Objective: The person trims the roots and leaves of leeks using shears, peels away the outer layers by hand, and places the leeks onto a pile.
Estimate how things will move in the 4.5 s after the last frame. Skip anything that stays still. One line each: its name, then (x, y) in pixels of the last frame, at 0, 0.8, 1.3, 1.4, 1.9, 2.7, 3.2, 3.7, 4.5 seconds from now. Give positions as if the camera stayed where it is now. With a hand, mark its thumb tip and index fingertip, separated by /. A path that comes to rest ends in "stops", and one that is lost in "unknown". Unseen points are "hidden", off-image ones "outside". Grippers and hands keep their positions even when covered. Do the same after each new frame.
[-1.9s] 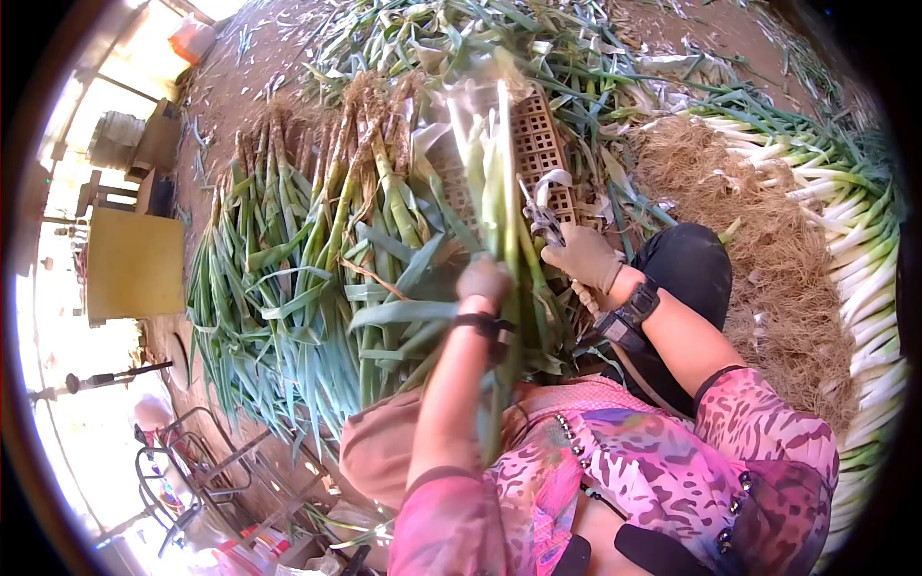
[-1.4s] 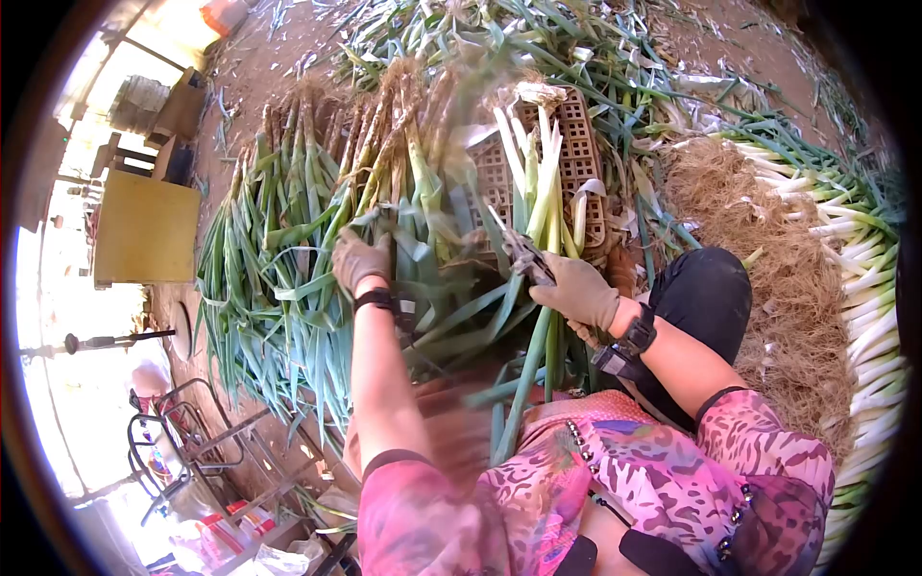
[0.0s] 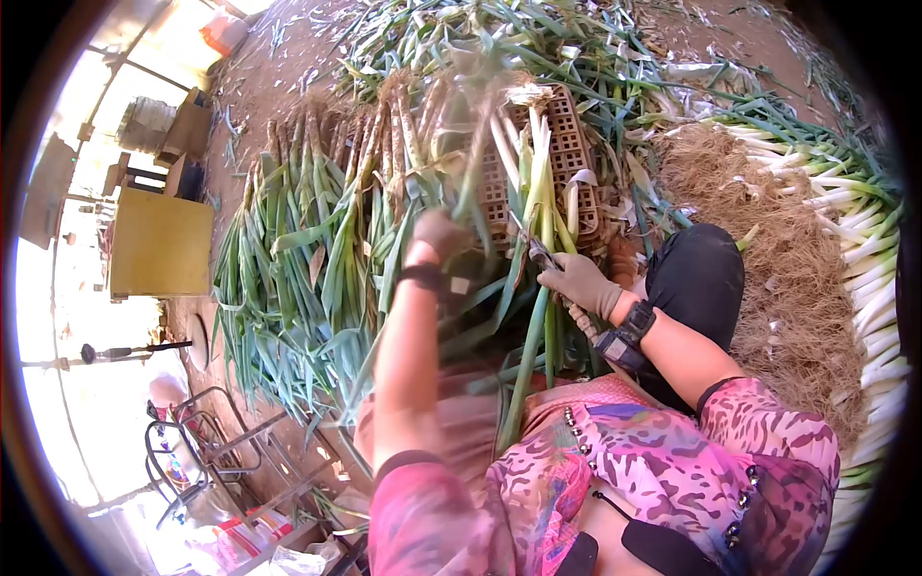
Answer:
metal trimming tool with hose: (539, 253) (518, 249) (516, 207) (520, 186) (514, 163) (527, 224) (538, 226) (528, 253) (503, 179)
long leek: (467, 194) (479, 200) (486, 201) (488, 205) (503, 211) (508, 193) stops
long leek: hidden hidden hidden hidden hidden (398, 179) (432, 178) (465, 196) (459, 216)
left hand: (463, 228)/(456, 222) (473, 227)/(471, 233) (481, 235)/(478, 239) (483, 235)/(480, 238) (509, 247)/(497, 249) (436, 215)/(428, 221) (478, 236)/(451, 232) (496, 242)/(477, 236) (503, 268)/(485, 249)
right hand: (541, 280)/(547, 277) (525, 271)/(534, 260) (519, 228)/(536, 225) (518, 207)/(533, 207) (518, 191)/(534, 183) (527, 248)/(542, 241) (535, 255)/(545, 242) (534, 286)/(547, 265) (502, 196)/(522, 194)

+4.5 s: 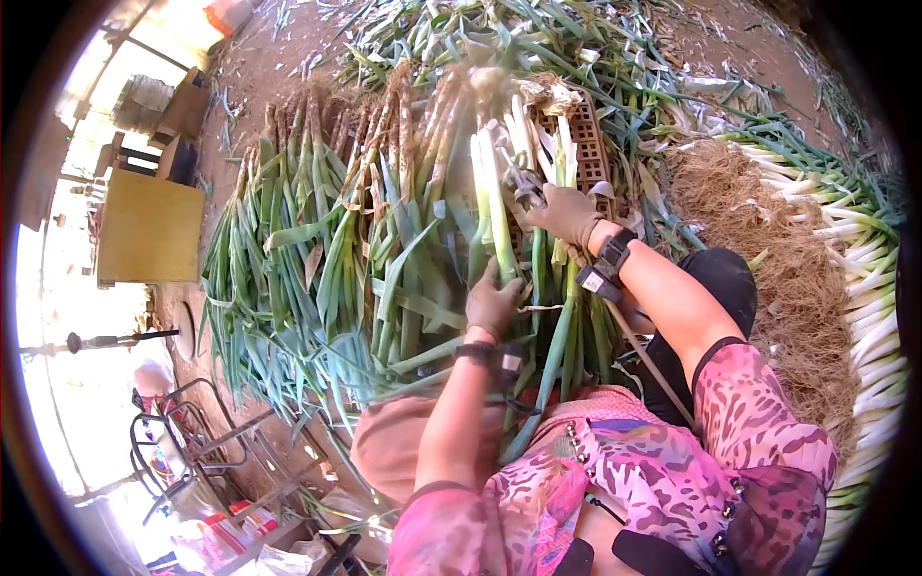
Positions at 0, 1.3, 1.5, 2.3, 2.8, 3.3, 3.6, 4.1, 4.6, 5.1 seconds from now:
metal trimming tool with hose: (526, 187) (497, 257) (512, 260) (527, 269) (501, 230) (527, 309) (504, 244) (501, 232) (450, 171) (500, 276)
long leek: (500, 238) (475, 215) stops
thick leek: hidden (397, 191) (403, 200) (457, 213) (459, 226) (454, 226) (470, 239) (462, 257) (468, 257) (459, 250)
left hand: (517, 281)/(498, 258) (376, 236)/(347, 230) (421, 230)/(400, 224) (481, 247)/(468, 242) (468, 251)/(469, 250) (460, 246)/(474, 252) (481, 276)/(495, 276) (468, 283)/(489, 283) (504, 315)/(500, 297) (456, 270)/(477, 265)
right hand: (525, 206)/(544, 204) (515, 291)/(529, 274) (526, 291)/(540, 276) (538, 303)/(541, 283) (511, 266)/(527, 261) (545, 337)/(549, 314) (512, 272)/(521, 256) (511, 274)/(515, 247) (456, 194)/(479, 188) (519, 306)/(524, 287)

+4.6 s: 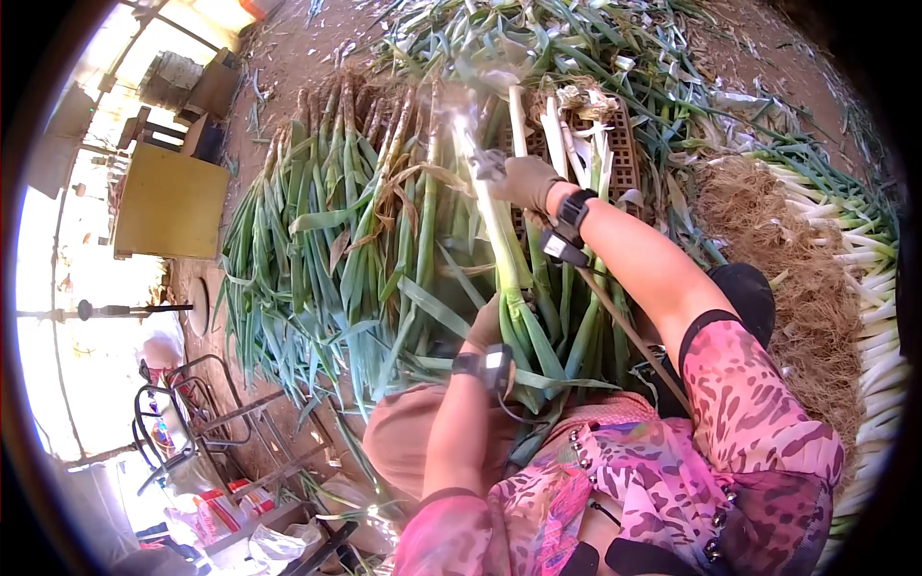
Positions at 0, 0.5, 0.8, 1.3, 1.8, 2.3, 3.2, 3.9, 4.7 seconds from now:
metal trimming tool with hose: (487, 166) (530, 274) (573, 242) (547, 254) (556, 259) (505, 244) (511, 275) (496, 250) (473, 214)
thick leek: (503, 252) (498, 243) (544, 249) (562, 221) stops
long leek: hidden hidden (429, 215) (429, 215) (468, 219) (471, 225) (470, 236) (469, 243) (477, 259)
left hand: (529, 314)/(526, 296) (487, 264)/(507, 262) (555, 270)/(556, 267) (518, 248)/(497, 247) (482, 254)/(474, 257) (475, 264)/(480, 264) (497, 284)/(492, 268) (478, 286)/(501, 283) (508, 325)/(507, 319)
right hand: (492, 189)/(514, 185) (547, 305)/(552, 287) (579, 280)/(589, 253) (561, 284)/(570, 261) (565, 293)/(571, 279) (518, 279)/(533, 273) (526, 308)/(541, 299) (503, 270)/(509, 267) (485, 241)/(484, 235)

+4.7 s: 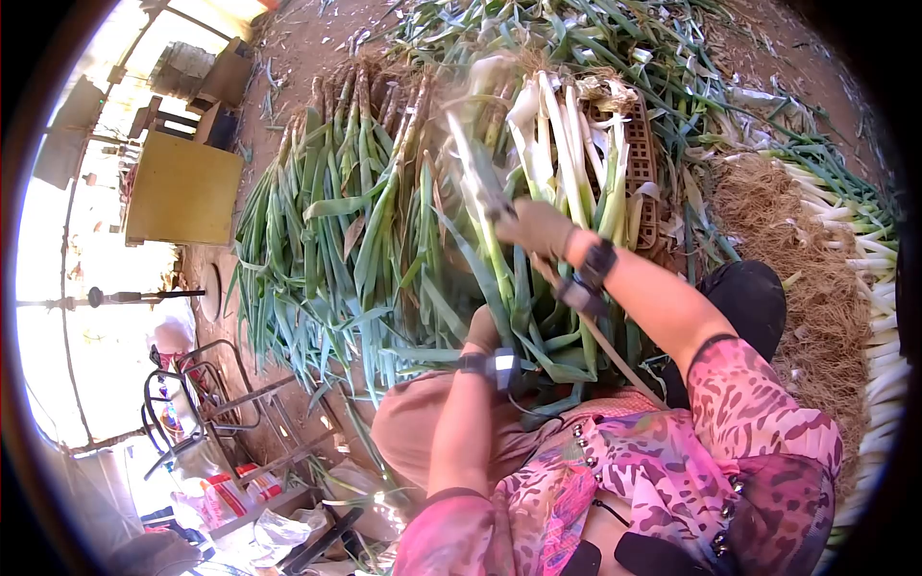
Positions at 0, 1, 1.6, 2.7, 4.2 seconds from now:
long leek: (493, 248) (483, 197) hidden hidden hidden
bunch of peeled leeks: hidden hidden (490, 211) (447, 233) (468, 234)
strip of leek skin: hidden hidden (534, 166) (460, 154) outside
left hand: (522, 314)/(521, 309) (489, 221)/(477, 215) (501, 219)/(501, 215) (456, 227)/(464, 218) (493, 248)/(491, 241)
right hand: (501, 229)/(500, 224) (622, 202)/(641, 175) (500, 264)/(507, 239) (488, 302)/(489, 277) outside

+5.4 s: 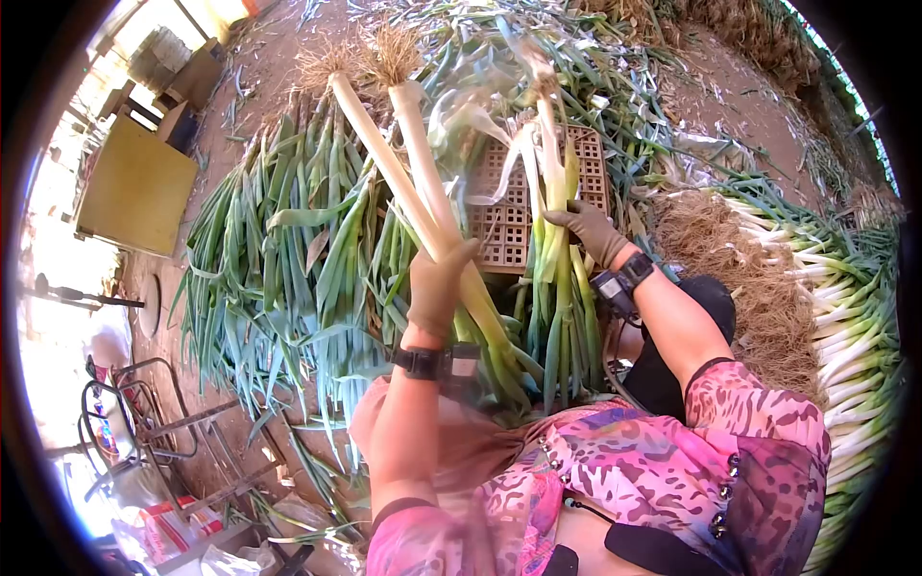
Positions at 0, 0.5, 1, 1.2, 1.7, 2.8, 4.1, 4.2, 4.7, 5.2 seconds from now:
long leek: (553, 230) (525, 213) (482, 248) (495, 221) (461, 231) (394, 213) hidden hidden hidden hidden
bunch of peeled leeks: (454, 259) (474, 263) (429, 256) (409, 259) (445, 252) (408, 262) (496, 273) (492, 270) (451, 263) (484, 256)
left hand: (474, 242)/(469, 242) (498, 254)/(495, 252) (443, 234)/(447, 228) (407, 226)/(411, 224) (481, 250)/(472, 244) (426, 246)/(424, 245) (519, 301)/(525, 260) (512, 300)/(521, 260) (463, 273)/(471, 247) (499, 273)/(494, 233)
right hand: (548, 216)/(550, 216) (509, 169)/(506, 187) (501, 266)/(496, 254) (501, 266)/(499, 236) (494, 193)/(504, 152) (567, 52)/(567, 48) (501, 68)/(508, 48) (504, 21)/(507, 16) (553, 199)/(569, 196) (512, 226)/(500, 211)

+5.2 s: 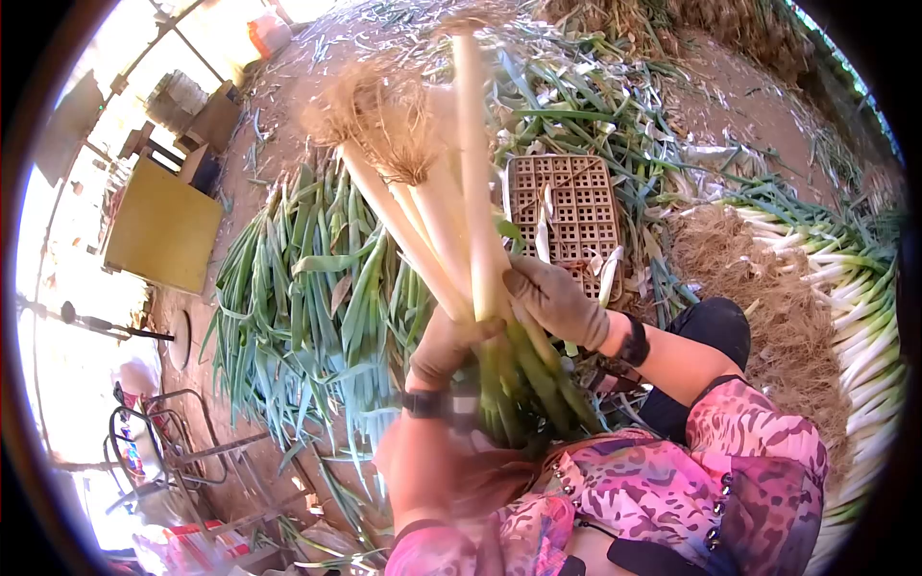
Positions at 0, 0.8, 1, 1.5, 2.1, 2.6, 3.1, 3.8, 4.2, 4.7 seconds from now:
bunch of peeled leeks: (484, 302) (425, 303) (428, 309) (445, 326) (453, 326) (431, 335) (421, 322) (275, 326) (56, 358) hidden
strip of leek skin: hidden (411, 223) (408, 213) (479, 87) (471, 125) (487, 227) (556, 213) (606, 174) hidden hidden
left hand: (498, 318)/(494, 280) (457, 310)/(444, 273) (451, 319)/(442, 286) (463, 339)/(463, 301) (470, 346)/(478, 304) (447, 345)/(452, 303) (435, 335)/(442, 299) (214, 302)/(236, 285) unknown
right hand: (506, 274)/(497, 259) (418, 275)/(411, 244) (424, 239)/(418, 192) (457, 34)/(457, 12) (456, 69)/(456, 63) (474, 253)/(476, 223) (548, 238)/(565, 223) (609, 180)/(613, 173) (524, 379)/(497, 352) (508, 415)/(478, 388)

